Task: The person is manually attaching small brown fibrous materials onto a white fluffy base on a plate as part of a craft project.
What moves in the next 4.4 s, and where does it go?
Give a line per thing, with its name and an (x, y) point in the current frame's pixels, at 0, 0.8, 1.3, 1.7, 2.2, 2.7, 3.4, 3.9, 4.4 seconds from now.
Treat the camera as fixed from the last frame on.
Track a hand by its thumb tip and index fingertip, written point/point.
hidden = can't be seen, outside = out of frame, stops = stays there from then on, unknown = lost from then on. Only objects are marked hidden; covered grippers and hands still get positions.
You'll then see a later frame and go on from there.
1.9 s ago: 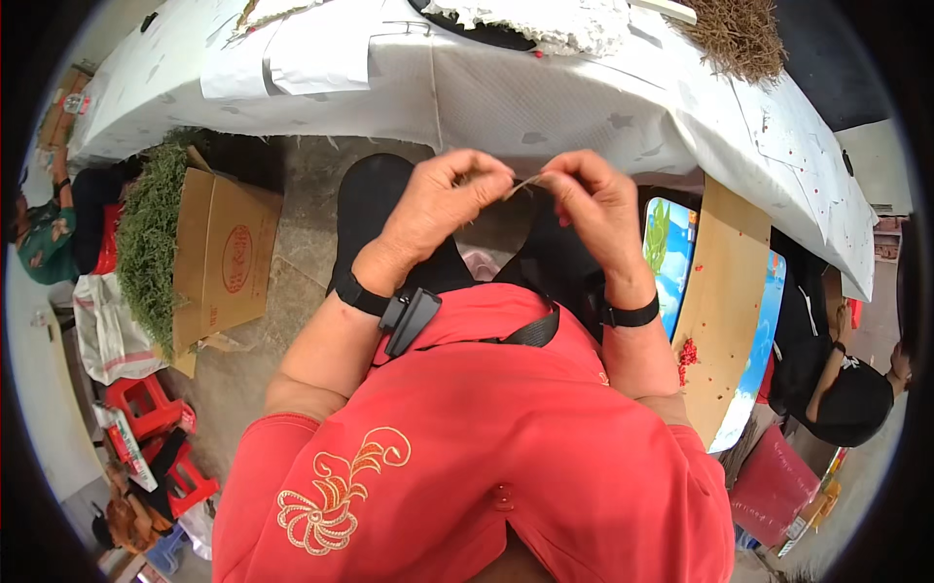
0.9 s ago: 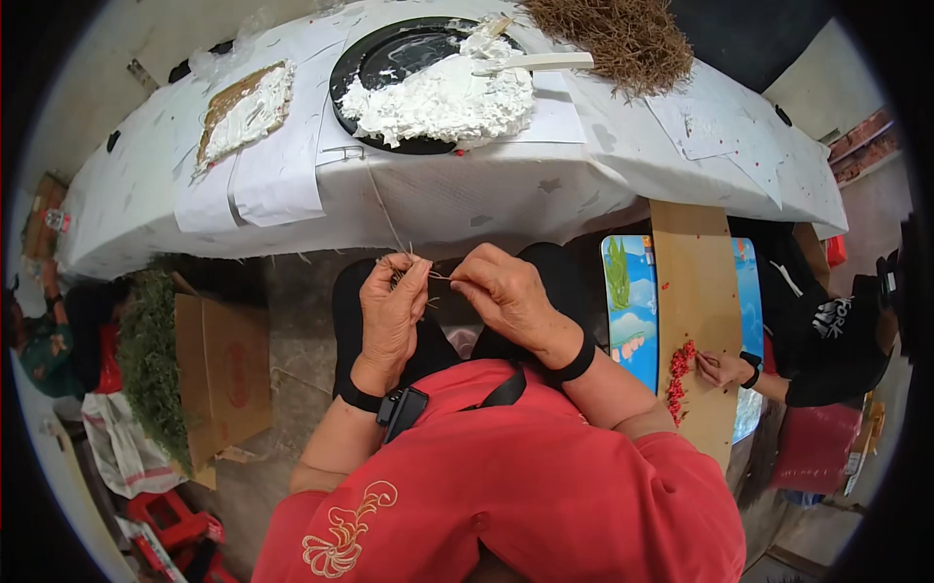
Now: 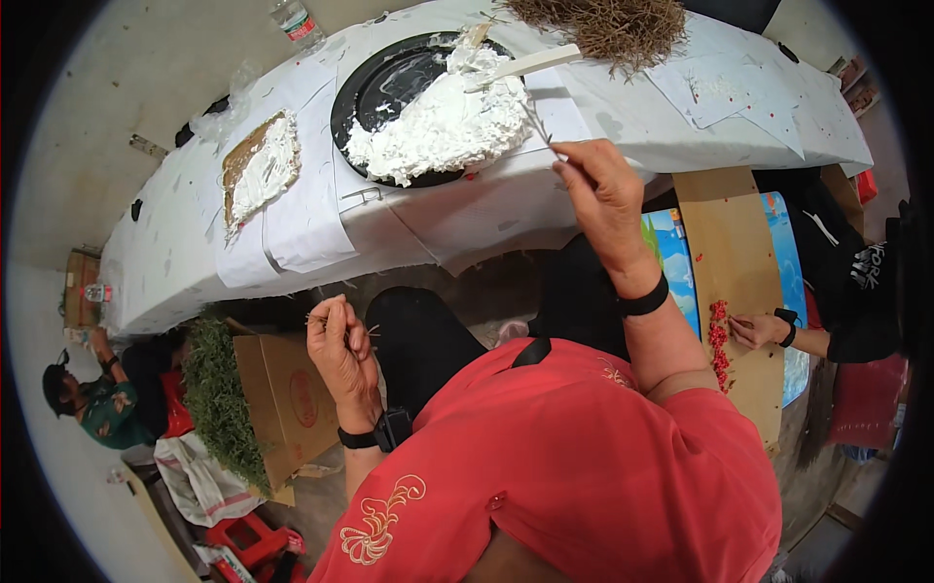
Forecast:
small bunch of brown twigs: (347, 328) (357, 329) (363, 329) (360, 334) (362, 341) (362, 343) (365, 343) (366, 348) (358, 348)
thin branched brown twig: (539, 128) (502, 128) (498, 134) (487, 132) (479, 135) (495, 126) (473, 111) (493, 112) (492, 126)
right hand: (560, 167)/(557, 156) (535, 143)/(535, 138) (528, 149)/(527, 144) (522, 143)/(516, 138) (516, 135)/(515, 131) (523, 131)/(520, 126) (513, 115)/(510, 112) (525, 113)/(522, 106) (527, 123)/(515, 119)

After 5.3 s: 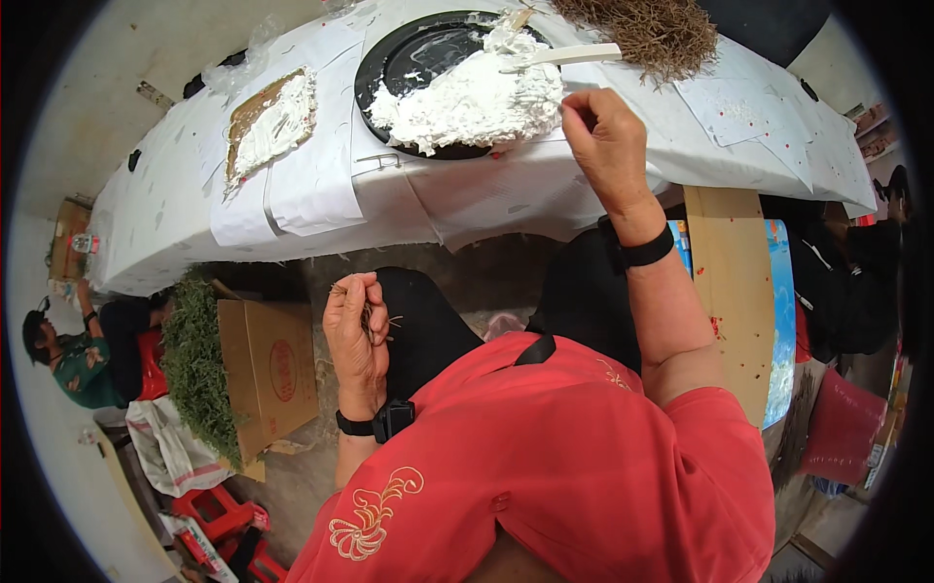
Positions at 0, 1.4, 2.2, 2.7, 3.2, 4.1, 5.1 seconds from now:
small bunch of brown twigs: hidden (365, 315) (366, 316) hidden hidden (364, 317) (394, 289)
thin branched brown twig: (539, 105) (532, 92) (541, 100) (526, 115) (526, 91) (520, 103) (727, 105)
right hand: (568, 112)/(568, 106) (569, 97)/(569, 87) (577, 109)/(572, 102) (554, 118)/(559, 112) (565, 107)/(566, 98) (559, 128)/(550, 122) (736, 116)/(738, 116)

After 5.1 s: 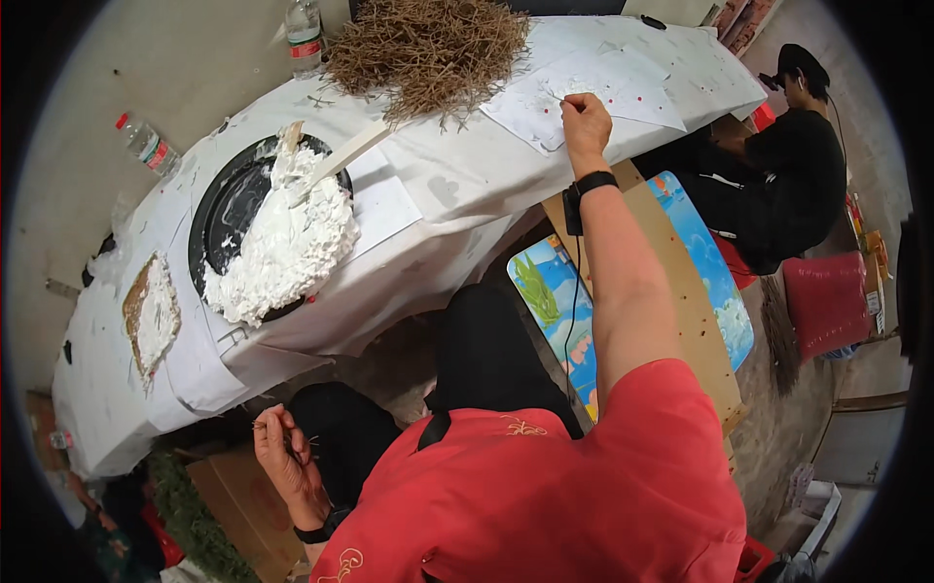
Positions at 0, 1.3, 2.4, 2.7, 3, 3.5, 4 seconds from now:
small bunch of brown twigs: (292, 443) (320, 436) (305, 435) (309, 434) (310, 435) (308, 435) (303, 438)
thin branched brown twig: hidden (334, 413) (311, 226) (321, 237) (308, 235) (291, 229) (327, 219)
left hand: (266, 415)/(275, 411) (333, 425)/(340, 411) (318, 419)/(319, 415) (321, 419)/(323, 414) (321, 418)/(324, 412) (317, 419)/(320, 413) (310, 422)/(313, 416)
right hand: (565, 103)/(567, 101) (342, 405)/(342, 404) (355, 229)/(348, 225) (357, 228)/(348, 223) (347, 230)/(341, 227) (318, 223)/(326, 220) (341, 207)/(360, 198)

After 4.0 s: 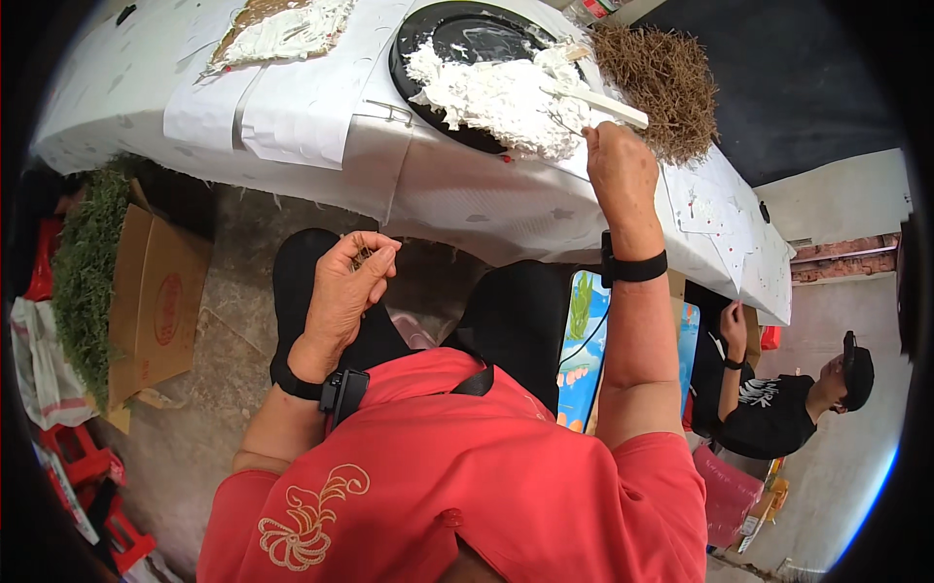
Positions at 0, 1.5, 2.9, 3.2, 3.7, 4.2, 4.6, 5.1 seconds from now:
small bunch of brown twigs: (360, 258) (366, 255) (309, 254) (288, 260) (282, 255) (287, 252) stops
thin branched brown twig: (565, 124) (575, 140) (580, 123) (598, 140) (593, 142) (568, 143) (555, 147) (564, 145)
left hand: (391, 248)/(394, 246) (399, 250)/(399, 243) (320, 214)/(323, 209) (299, 222)/(302, 215) (294, 227)/(295, 219) (301, 229)/(303, 220) stops
right hand: (589, 130)/(602, 139) (595, 160)/(598, 159) (598, 151)/(601, 155) (615, 163)/(621, 162) (619, 162)/(627, 156) (597, 153)/(596, 157) (575, 158)/(575, 165) (585, 154)/(588, 158)

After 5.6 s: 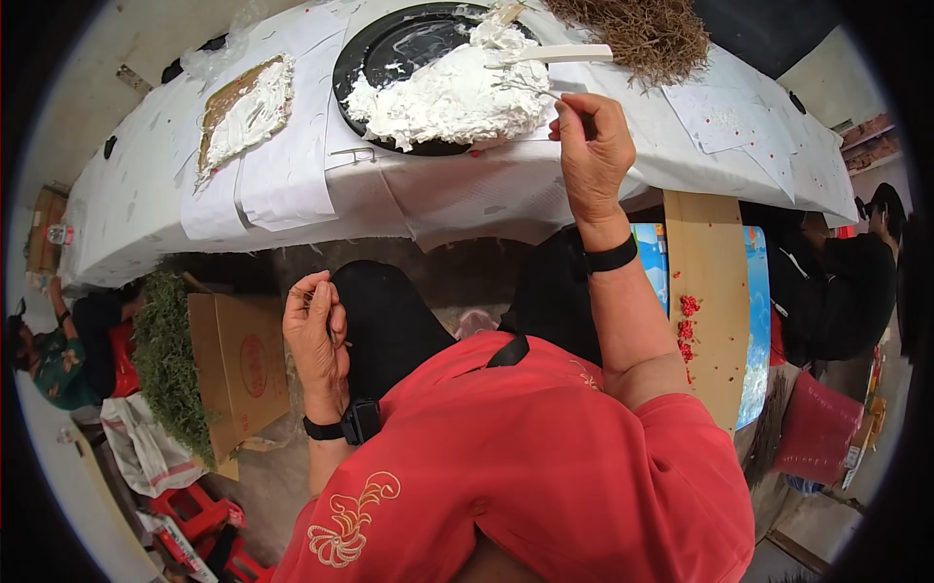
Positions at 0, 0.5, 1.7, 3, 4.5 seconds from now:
small bunch of brown twigs: (318, 305) (326, 320) (468, 258) (443, 275) (384, 281)
left hand: (322, 282)/(323, 274) (321, 277)/(323, 270) (474, 253)/(495, 239) (437, 254)/(452, 252) (389, 241)/(398, 251)
right hand: (559, 108)/(560, 105) (554, 110)/(556, 105) (515, 225)/(506, 205) (455, 289)/(455, 275) (564, 163)/(564, 154)

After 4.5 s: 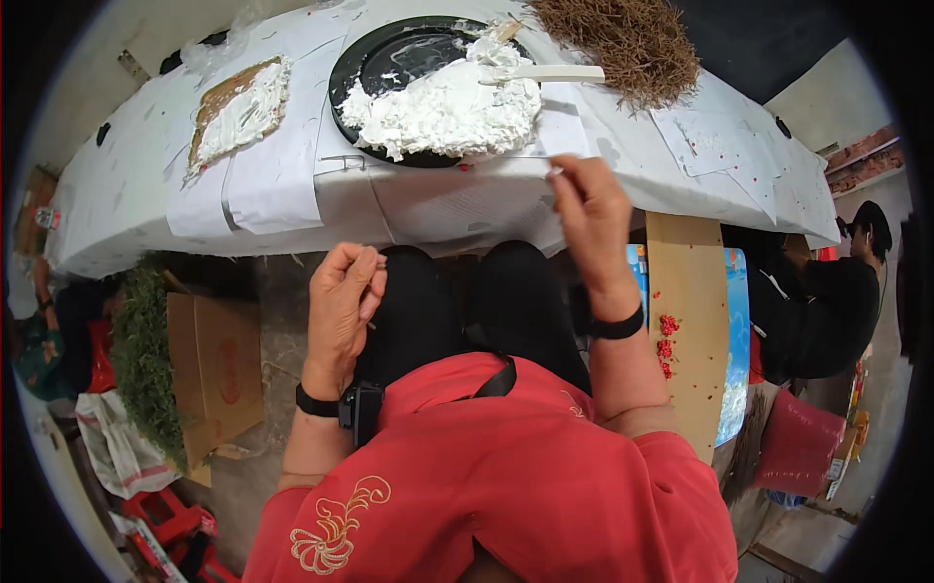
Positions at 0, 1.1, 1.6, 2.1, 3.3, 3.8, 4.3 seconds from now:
small bunch of brown twigs: (365, 291) (334, 298) hidden hidden (324, 321) (332, 326) (340, 331)
thin branched brown twig: (499, 92) (544, 119) (528, 108) (518, 107) (503, 111) stops
left hand: (372, 251)/(380, 262) (327, 266)/(333, 274) unknown
right hand: (550, 181)/(550, 172) (564, 145)/(563, 134) (556, 134)/(552, 124) (546, 130)/(543, 123) (535, 138)/(529, 127) (752, 385)/(736, 376) (786, 514)/(758, 463)

